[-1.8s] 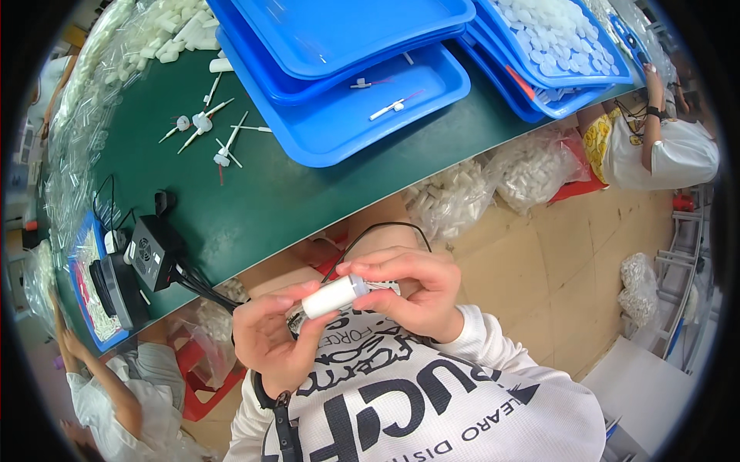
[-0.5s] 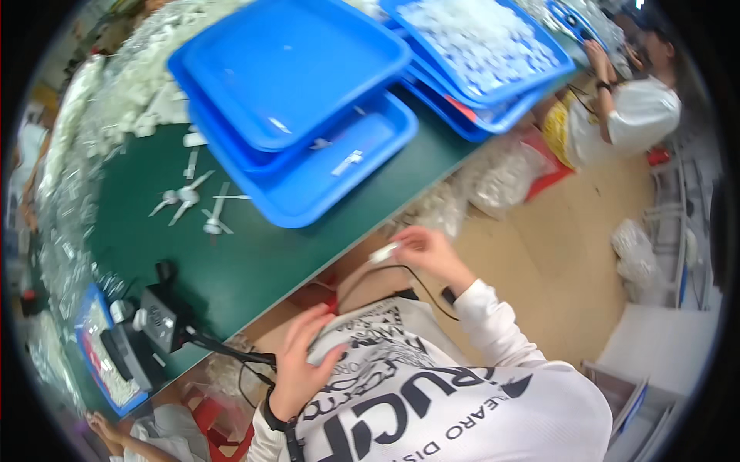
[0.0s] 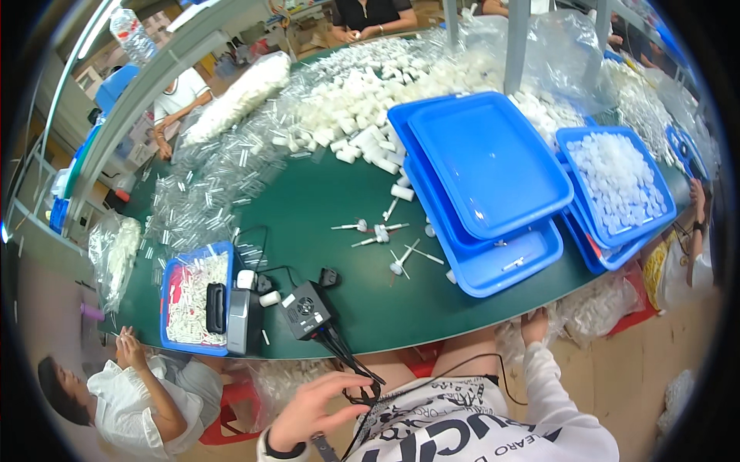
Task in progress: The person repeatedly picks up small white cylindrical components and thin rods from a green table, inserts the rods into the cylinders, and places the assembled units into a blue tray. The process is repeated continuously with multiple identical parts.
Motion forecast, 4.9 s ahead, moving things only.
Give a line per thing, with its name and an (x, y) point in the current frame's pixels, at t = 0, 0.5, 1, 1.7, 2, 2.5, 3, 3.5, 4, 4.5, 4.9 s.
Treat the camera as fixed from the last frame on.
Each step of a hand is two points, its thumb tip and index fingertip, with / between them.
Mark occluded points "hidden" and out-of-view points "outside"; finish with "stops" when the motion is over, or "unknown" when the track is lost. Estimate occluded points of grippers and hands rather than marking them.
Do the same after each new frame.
clear plastic tube: hidden hidden hidden hidden hidden hidden (339, 348) hidden hidden hidden (352, 332)
white foam cylinder: (402, 193) (402, 193) (402, 193) (402, 193) (402, 193) (388, 187) (374, 181) (391, 287) (362, 268) stops
thin white rod with cap and red wire: (375, 239) (375, 239) (375, 239) (375, 239) (375, 239) (375, 239) (375, 239) (375, 239) (375, 239) (375, 239) (375, 255)
left hand: (367, 409)/(368, 382) (247, 196)/(248, 193) (253, 218)/(254, 214) (240, 272)/(240, 234) (248, 374)/(268, 350) (309, 348)/(317, 337) (319, 336)/(340, 329) (339, 329)/(359, 333) (346, 321)/(363, 317) (326, 324)/(349, 324) (329, 318)/(352, 316)
right hand: (526, 313)/(536, 305) (519, 331)/(522, 324) (506, 341)/(506, 338) (527, 274)/(525, 275) (437, 228)/(437, 225) (397, 184)/(395, 183) (378, 188)/(376, 177) (391, 297)/(392, 284) (377, 279)/(377, 268) (382, 236)/(375, 230) (378, 227)/(377, 219)

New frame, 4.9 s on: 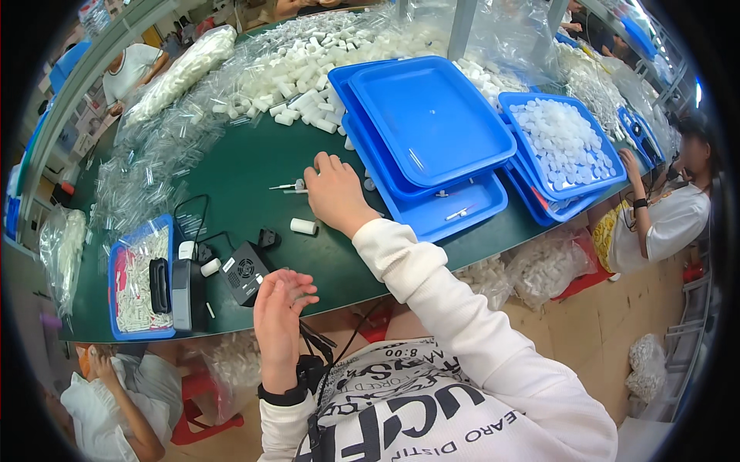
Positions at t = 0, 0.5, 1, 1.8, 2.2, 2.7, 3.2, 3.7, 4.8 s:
clear plastic tube: (294, 293) hidden hidden (305, 336) (317, 336) (329, 342) (326, 350) (343, 332) (388, 292)
white foam cylinder: (304, 228) (299, 239) (292, 254) (331, 316) (346, 319) (356, 317) (360, 322) hidden (372, 316)
thin white rod with cap and red wire: (312, 211) (312, 231) (313, 256) (375, 305) (385, 303) (387, 303) (382, 314) (374, 305) (360, 314)
left hand: (269, 279)/(292, 276) (291, 280)/(287, 280) (286, 286)/(280, 287) (358, 322)/(313, 328) (366, 330)/(332, 325) (365, 328)/(341, 324) (369, 330)/(341, 337) (375, 323)/(352, 322) (378, 325)/(367, 301)
right hand: (315, 187)/(313, 178) (304, 230)/(305, 223) (297, 265)/(290, 248) (401, 305)/(380, 293) (402, 306)/(394, 277) (400, 311)/(392, 287) (387, 329)/(383, 301) (377, 307)/(373, 272) (398, 310)/(397, 282)

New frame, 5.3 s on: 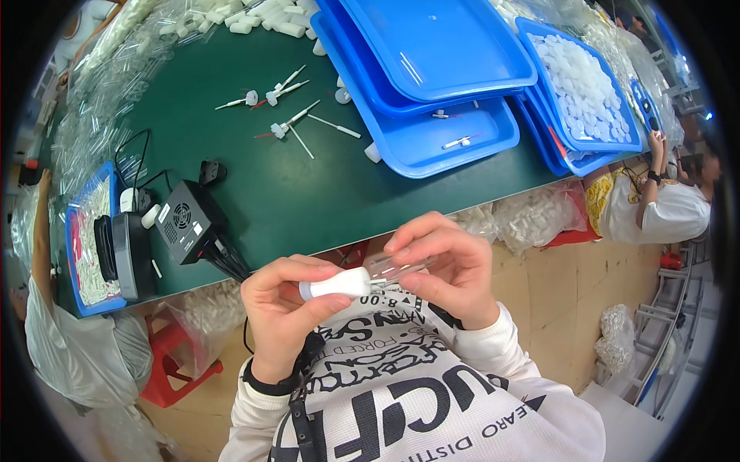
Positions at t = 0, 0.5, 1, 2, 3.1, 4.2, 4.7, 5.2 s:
clear plastic tube: (399, 268) (391, 264) (365, 256) (381, 294) (366, 282) (367, 275) (358, 278) (355, 274)
white foam cylinder: (341, 285) (339, 272) (346, 258) (369, 292) (365, 281) (366, 274) (358, 277) (354, 271)
thin white rod with cap and red wire: (309, 290) (310, 283) (320, 262) (341, 294) (354, 271) (361, 269) (356, 268) (351, 255)
left hand: (346, 300)/(330, 275) (342, 287)/(329, 270) (330, 284)/(320, 252) (341, 311)/(337, 281) (354, 287)/(356, 266) (356, 280)/(369, 267) (351, 276)/(358, 272) (351, 263)/(353, 266)
right hand: (400, 283)/(396, 257) (384, 284)/(387, 257) (378, 271)/(378, 233) (370, 308)/(364, 270) (374, 279)/(368, 292) (365, 276)/(359, 276) (366, 272)/(346, 296) (370, 257)/(353, 297)

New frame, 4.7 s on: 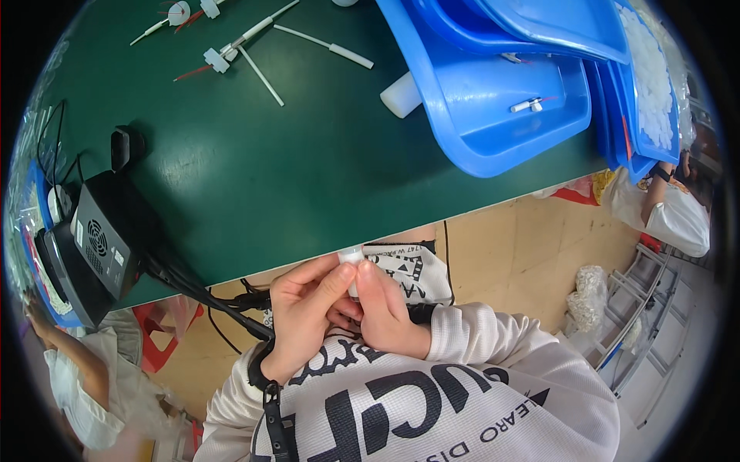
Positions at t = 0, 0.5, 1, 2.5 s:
clear plastic tube: (353, 268) (349, 264) (346, 269) (369, 288)
white foam cylinder: (353, 267) (348, 261) (346, 267) (367, 287)
thin white rod with cap and red wire: (350, 253) (344, 237) (343, 246) (344, 269)
left hand: (344, 266)/(352, 253) (345, 254)/(345, 247) (342, 259)/(339, 249) (350, 289)/(360, 253)
right hand: (365, 265)/(337, 291) (369, 239)/(347, 295) (365, 251)/(337, 298) (385, 311)/(378, 273)

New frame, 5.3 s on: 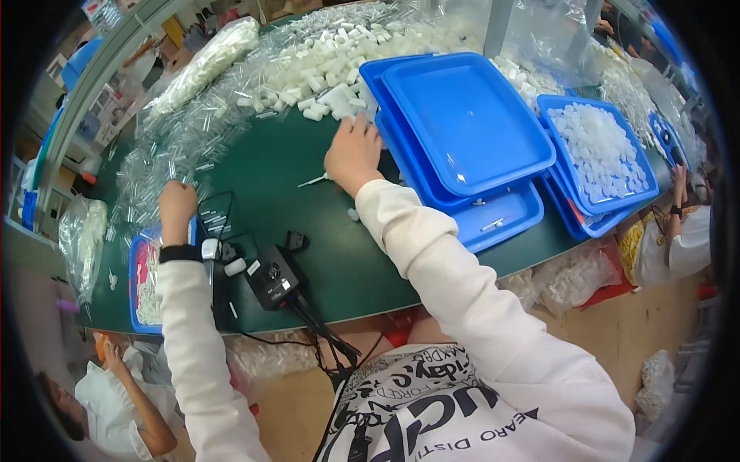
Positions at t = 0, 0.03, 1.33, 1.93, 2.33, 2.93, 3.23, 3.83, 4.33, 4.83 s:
thin white rod with cap and red wire: (320, 179) (320, 179) (320, 179) (316, 226) (391, 310) (419, 321) (414, 320) (403, 317) (407, 318) (410, 328)
white foam cylinder: hidden hidden hidden (358, 242) (438, 322) (444, 288) (439, 304) (455, 311) (455, 315) (448, 322)
clear plastic tube: hidden hidden hidden hidden hidden (392, 332) (384, 326) hidden hidden (357, 346)
left hand: (192, 188)/(186, 189) (189, 184)/(184, 185) (208, 156)/(185, 155) (276, 295)/(271, 272) (392, 301)/(396, 295) (420, 327)/(410, 322) (415, 319)/(408, 317) (397, 326)/(391, 304) (402, 331)/(398, 303) (404, 339)/(400, 316)
right hand: (339, 149)/(350, 127) (340, 135)/(355, 114) (350, 217)/(360, 212) (317, 244)/(331, 227) (401, 328)/(403, 300) (434, 282)/(426, 275) (443, 308)/(427, 278) (454, 324)/(455, 301) (458, 323)/(449, 301) (454, 345)/(450, 308)

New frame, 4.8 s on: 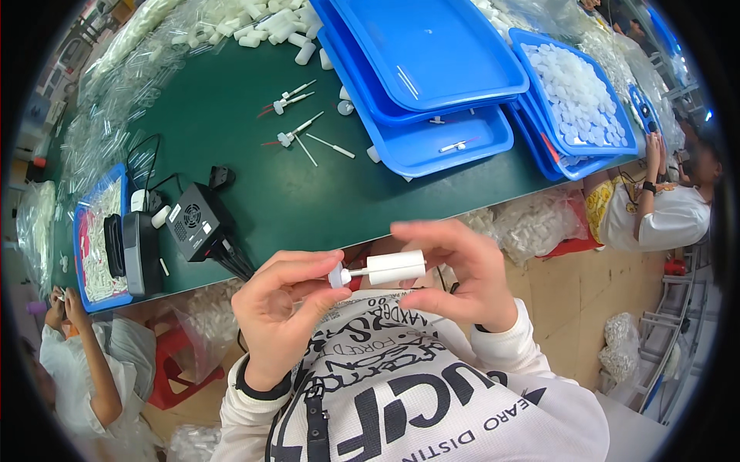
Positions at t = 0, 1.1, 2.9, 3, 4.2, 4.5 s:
thin white rod with cap and red wire: (348, 275) hidden (318, 279) (319, 279) (352, 316) (356, 303)
white foam cylinder: (395, 267) hidden (343, 271) (345, 271) (375, 315) (384, 302)
clear plastic tube: (281, 303) hidden (392, 263) (394, 266) (379, 315) (392, 303)
left hand: (340, 291)/(331, 261) (343, 257)/(345, 232) (347, 277)/(349, 259) (346, 278)/(350, 259) (340, 325)/(345, 305) (345, 330)/(347, 290)
right hand: (405, 297)/(396, 248) (340, 288)/(337, 258) (380, 281)/(376, 250) (379, 280)/(377, 251) (377, 325)/(373, 297) (379, 315)/(377, 280)

